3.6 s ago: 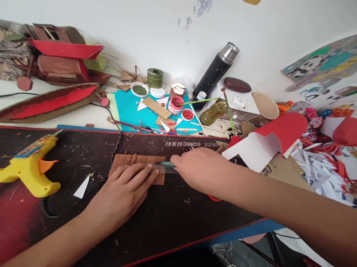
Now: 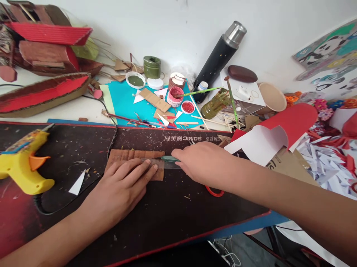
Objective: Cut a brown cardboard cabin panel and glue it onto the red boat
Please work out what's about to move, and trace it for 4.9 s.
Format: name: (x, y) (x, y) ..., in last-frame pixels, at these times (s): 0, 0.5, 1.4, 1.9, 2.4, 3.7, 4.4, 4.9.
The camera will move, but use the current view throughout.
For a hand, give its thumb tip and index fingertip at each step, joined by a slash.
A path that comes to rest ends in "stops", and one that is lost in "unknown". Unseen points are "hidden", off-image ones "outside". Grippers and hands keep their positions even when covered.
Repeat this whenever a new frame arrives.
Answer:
right hand: (182, 161)/(179, 161) (183, 162)/(184, 161) (186, 167)/(181, 163) (180, 164)/(178, 162) (180, 163)/(180, 163) (183, 166)/(179, 165) (182, 160)/(179, 161) (174, 173)/(177, 166)

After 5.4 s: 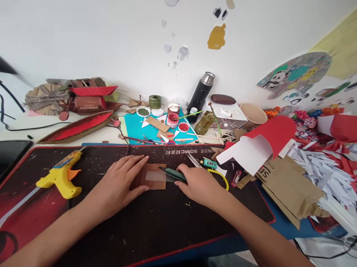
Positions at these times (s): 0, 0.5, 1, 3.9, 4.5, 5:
brown cardboard panel: (148, 175) (155, 168) (153, 167) (156, 164) stops
green utility knife: (177, 174) (182, 166) (183, 166) (171, 187) (176, 187) (173, 196)
clear plastic ruler: (162, 177) (168, 163) (167, 163) (157, 189) (161, 187) (158, 196)
left hand: (148, 184)/(150, 157) (153, 179)/(153, 154) (145, 185)/(144, 156) (112, 197)/(116, 180) (143, 188)/(145, 179) (143, 199)/(147, 188)
right hand: (178, 182)/(180, 175) (178, 174)/(181, 169) (175, 175)/(179, 170) (172, 195)/(175, 190) (176, 195)/(179, 189) (173, 203)/(174, 197)

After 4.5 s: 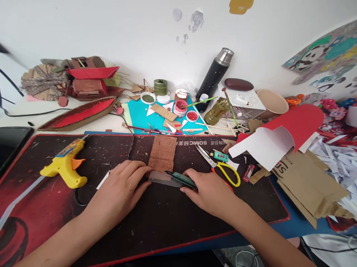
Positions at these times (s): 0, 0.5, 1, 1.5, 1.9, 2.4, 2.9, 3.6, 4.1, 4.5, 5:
green utility knife: (184, 179) (181, 189) (185, 180) (186, 174) (187, 173) (188, 173) stops
clear plastic ruler: (168, 179) (165, 188) (165, 179) (169, 174) stops
left hand: (150, 180)/(152, 171) (150, 192)/(153, 180) (148, 180)/(151, 170) (147, 185)/(161, 174) (149, 187)/(163, 175) (148, 187)/(166, 174) (149, 185)/(163, 173) (148, 189)/(161, 175) stops
right hand: (184, 188)/(187, 182) (180, 196)/(181, 190) (185, 187)/(187, 180) (187, 181)/(189, 175) (188, 180)/(190, 175) (189, 180)/(191, 175) (189, 179)/(191, 173) stops

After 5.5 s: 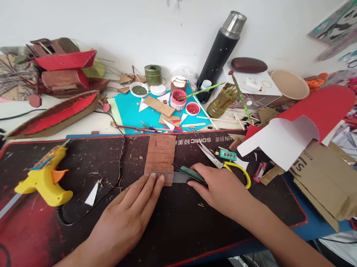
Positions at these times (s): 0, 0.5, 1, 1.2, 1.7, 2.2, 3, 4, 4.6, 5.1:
green utility knife: (192, 173) (186, 175) (173, 174) (172, 174) (171, 174) (165, 172) (167, 172) (170, 172) stops
right hand: (191, 181)/(192, 174) (189, 182)/(181, 175) (181, 181)/(181, 179) (179, 182)/(179, 178) (182, 180)/(181, 177) (183, 181)/(178, 177) (187, 181)/(182, 177) (187, 179)/(184, 176) (188, 179)/(182, 176) (193, 181)/(188, 177)

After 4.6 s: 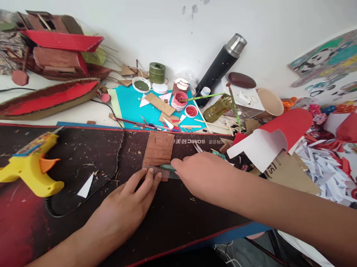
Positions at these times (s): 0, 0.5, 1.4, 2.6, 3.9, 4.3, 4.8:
green utility knife: (168, 167) (171, 168) (173, 168) (167, 168) (178, 168) (174, 167) (173, 168)
right hand: (184, 175)/(179, 172) (189, 177)/(184, 173) (190, 175)/(185, 173) (188, 179)/(182, 173) (189, 173)/(189, 173) stops

